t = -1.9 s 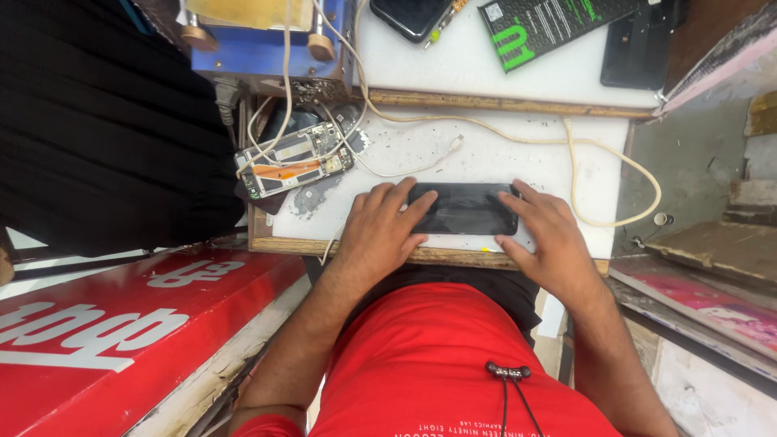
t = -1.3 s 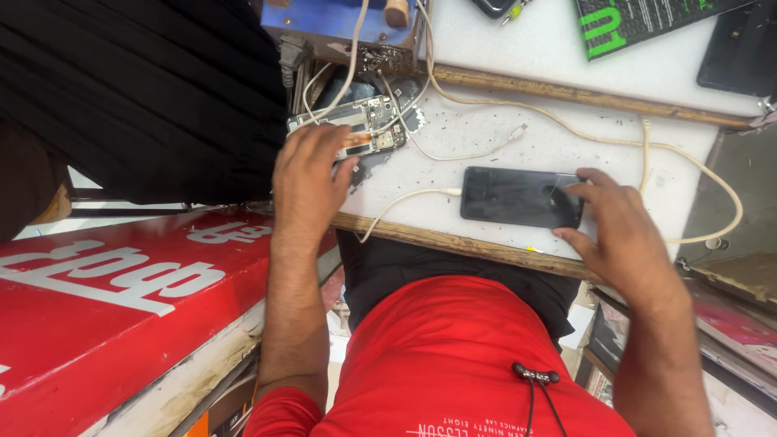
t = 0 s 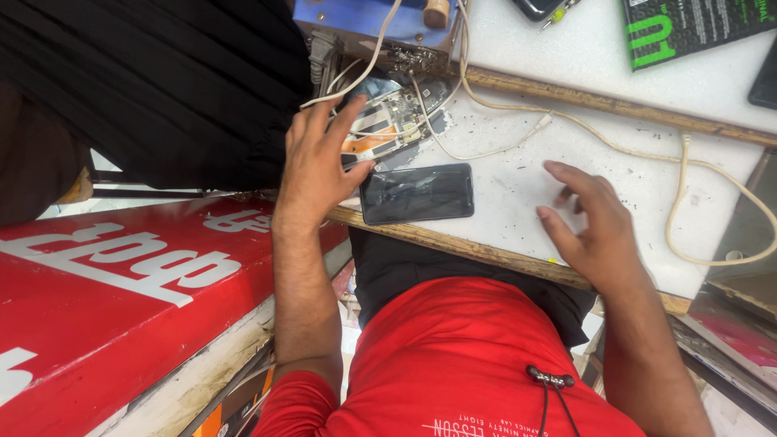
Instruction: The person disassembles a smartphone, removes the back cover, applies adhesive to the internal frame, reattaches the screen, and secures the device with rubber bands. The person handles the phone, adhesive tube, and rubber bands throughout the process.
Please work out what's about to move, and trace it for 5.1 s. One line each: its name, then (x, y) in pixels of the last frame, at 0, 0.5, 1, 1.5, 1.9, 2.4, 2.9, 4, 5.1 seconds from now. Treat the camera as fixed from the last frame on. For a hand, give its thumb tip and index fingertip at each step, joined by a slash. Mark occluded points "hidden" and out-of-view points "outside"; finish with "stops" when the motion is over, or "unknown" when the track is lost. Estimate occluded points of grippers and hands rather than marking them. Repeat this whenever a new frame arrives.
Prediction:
bare phone frame with orange ribbon: (371, 131) (460, 236) (568, 193) (595, 239) (615, 228) (599, 223) (610, 210) (568, 197) (583, 194)
left hand: (372, 166)/(362, 95) (439, 268)/(453, 204) (558, 216)/(583, 173) (554, 207)/(629, 228) (593, 264)/(609, 216) (583, 258)/(603, 210) (605, 258)/(605, 193) (548, 186)/(584, 172) (589, 232)/(592, 177)
right hand: (540, 210)/(552, 168) (534, 241)/(525, 203) (668, 233)/(669, 187) (677, 203)/(684, 172) (675, 188)/(676, 174) (647, 189)/(650, 176) (640, 162)/(658, 148) (643, 165)/(645, 173) (633, 145)/(638, 155)

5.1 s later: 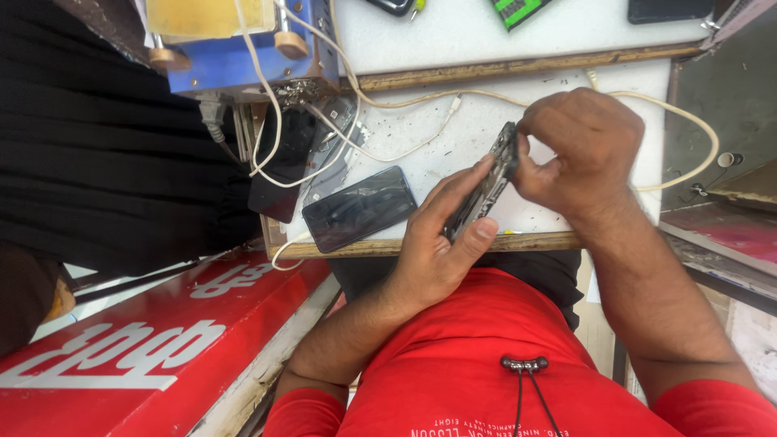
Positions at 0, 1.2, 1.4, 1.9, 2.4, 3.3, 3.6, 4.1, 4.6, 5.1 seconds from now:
bare phone frame with orange ribbon: (483, 185) (487, 185) (479, 183) (478, 192) (448, 177) (476, 194) (485, 197) (478, 191) (459, 197) (492, 181)
left hand: (490, 225)/(484, 167) (494, 222)/(493, 162) (490, 225)/(481, 161) (484, 234)/(476, 172) (456, 211)/(452, 155) (480, 228)/(483, 174) (491, 233)/(489, 173) (482, 228)/(484, 171) (441, 193)/(481, 161) (508, 228)/(491, 159)
right hand: (520, 120)/(526, 129) (528, 136)/(516, 119) (512, 133)/(505, 114) (501, 138)/(503, 134) (526, 165)/(523, 175) (517, 156)/(515, 137) (511, 152)/(513, 132) (513, 147)/(511, 137) (524, 136)/(525, 117) (511, 134)/(516, 132)

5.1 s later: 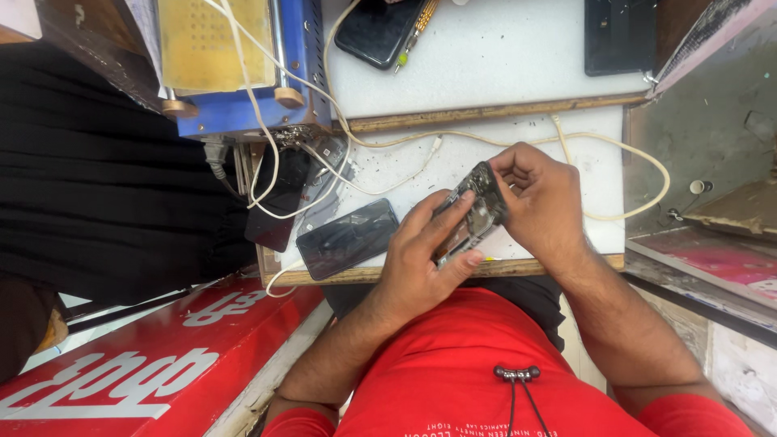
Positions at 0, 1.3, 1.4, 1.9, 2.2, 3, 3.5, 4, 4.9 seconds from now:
bare phone frame with orange ribbon: (467, 215) (416, 181) (409, 184) (421, 194) (419, 181) (444, 195) (470, 200) (466, 194) (473, 207)
left hand: (482, 258)/(465, 196) (451, 221)/(458, 202) (443, 220)/(451, 203) (454, 233)/(459, 219) (450, 229)/(454, 222) (453, 239)/(460, 225) (458, 240)/(449, 226) (452, 234)/(441, 224) (460, 253)/(458, 232)
right hand: (484, 173)/(488, 170) (478, 223)/(480, 191) (494, 203)/(491, 178) (504, 191)/(496, 185) (507, 193)/(495, 194) (500, 195)/(492, 156) (514, 150)/(504, 127) (511, 151)/(501, 119) (518, 158)/(513, 127)

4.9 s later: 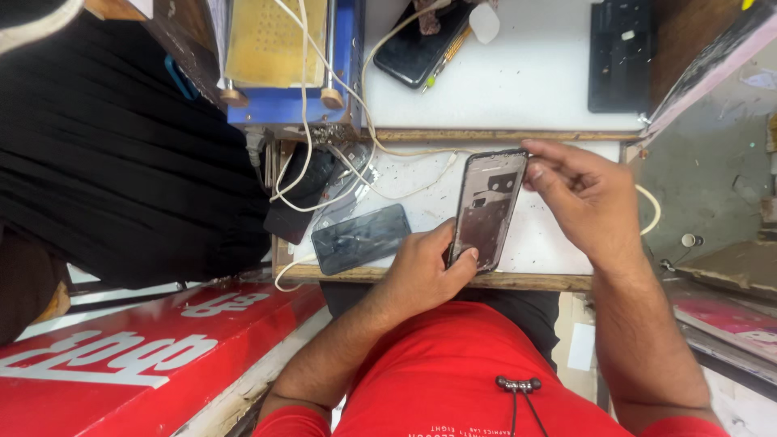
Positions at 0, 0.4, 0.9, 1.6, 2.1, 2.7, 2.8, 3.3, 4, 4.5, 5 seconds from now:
bare phone frame with orange ribbon: (487, 211) (504, 213) (499, 215) (497, 228) (507, 213) (481, 214) (484, 217) (498, 220) (496, 222) (510, 225) (505, 227)
left hand: (473, 253)/(471, 234) (478, 270)/(476, 249) (471, 269)/(469, 250) (480, 269)/(479, 254) (479, 261)/(474, 246) (466, 258)/(464, 243) (470, 258)/(476, 238) (483, 261)/(472, 254) (482, 266)/(488, 245) (492, 266)/(485, 259) (488, 266)/(481, 256)
right hand: (532, 169)/(529, 142) (535, 182)/(535, 179) (528, 181)/(533, 182) (544, 174)/(545, 172) (542, 169)/(543, 167) (543, 236)/(545, 240) (545, 276)/(536, 250) (540, 181)/(540, 171) (529, 204)/(533, 173) (549, 185)/(548, 179) (536, 186)/(540, 179)

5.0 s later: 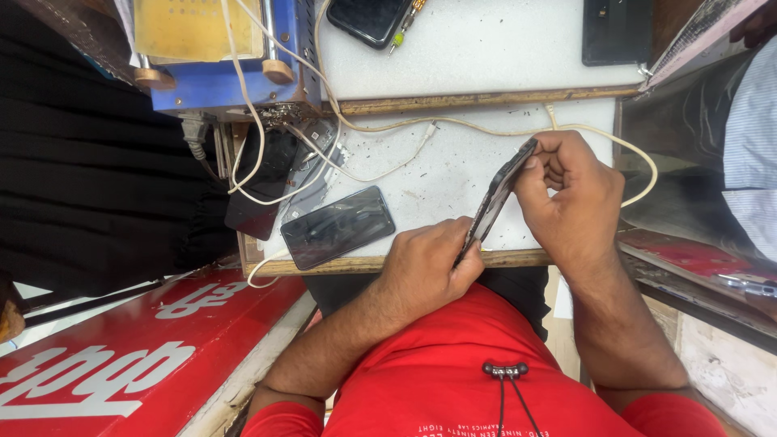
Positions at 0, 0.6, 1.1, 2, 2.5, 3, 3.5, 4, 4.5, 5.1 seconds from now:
black smartphone: (338, 228) (338, 228) (338, 228) (338, 228) (334, 238) (355, 237) (437, 224) (450, 198) (401, 204) (358, 234)
bare phone frame with orange ribbon: (494, 203) (516, 194) (498, 200) (481, 198) (285, 234) (299, 182) (304, 189) stops
left hand: (477, 247)/(469, 235) (463, 255)/(462, 235) (458, 253)/(458, 236) (433, 255)/(433, 232) (249, 270)/(245, 242) (268, 224)/(251, 182) (424, 261)/(432, 203) (451, 245)/(407, 194) (195, 275)/(184, 267) (249, 244)/(259, 224)
right hand: (528, 154)/(533, 146) (524, 157)/(529, 162) (519, 163)/(519, 163) (499, 181)/(498, 157) (381, 256)/(344, 226) (396, 256)/(380, 221) (476, 250)/(465, 204) (526, 216)/(483, 177) (442, 198)/(386, 181) (390, 209)/(333, 220)

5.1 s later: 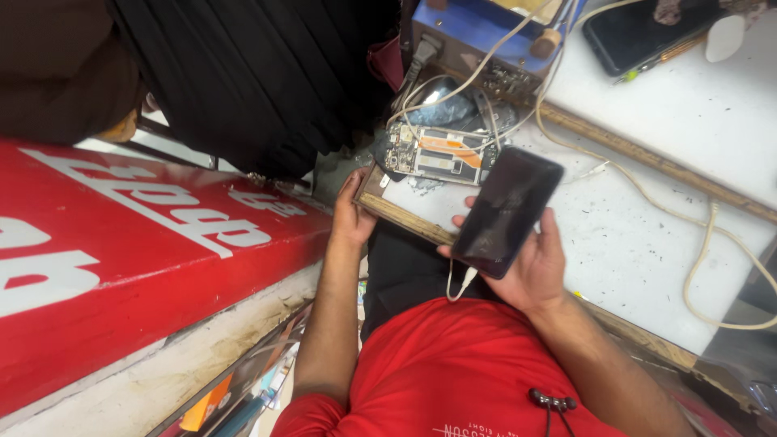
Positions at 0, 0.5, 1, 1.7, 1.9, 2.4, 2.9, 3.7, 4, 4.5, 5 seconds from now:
black smartphone: (507, 211) (484, 212) (614, 223) (660, 254) (643, 244) (624, 231) (618, 238) (601, 228) (594, 220) (607, 225) (617, 237)
white charging cable: (467, 80) (440, 88) (512, 191) (720, 165) stops
left hand: (357, 172)/(371, 161) (373, 151)/(379, 147) (441, 268)/(448, 262) (581, 220)/(597, 181) (580, 215)/(603, 186) (583, 202)/(596, 175) (575, 189)/(579, 186) (542, 205)/(549, 209) (531, 211)/(537, 208) (527, 218)/(522, 199) (552, 258)/(591, 216)
right hand: (551, 205)/(485, 189) (522, 198)/(460, 184) (672, 218)/(580, 193) (689, 242)/(613, 239) (673, 225)/(594, 226) (652, 221)/(584, 216) (644, 228)/(580, 221) (646, 196)/(593, 202) (589, 262)/(616, 198) (609, 289)/(708, 227) (612, 299)/(675, 250)

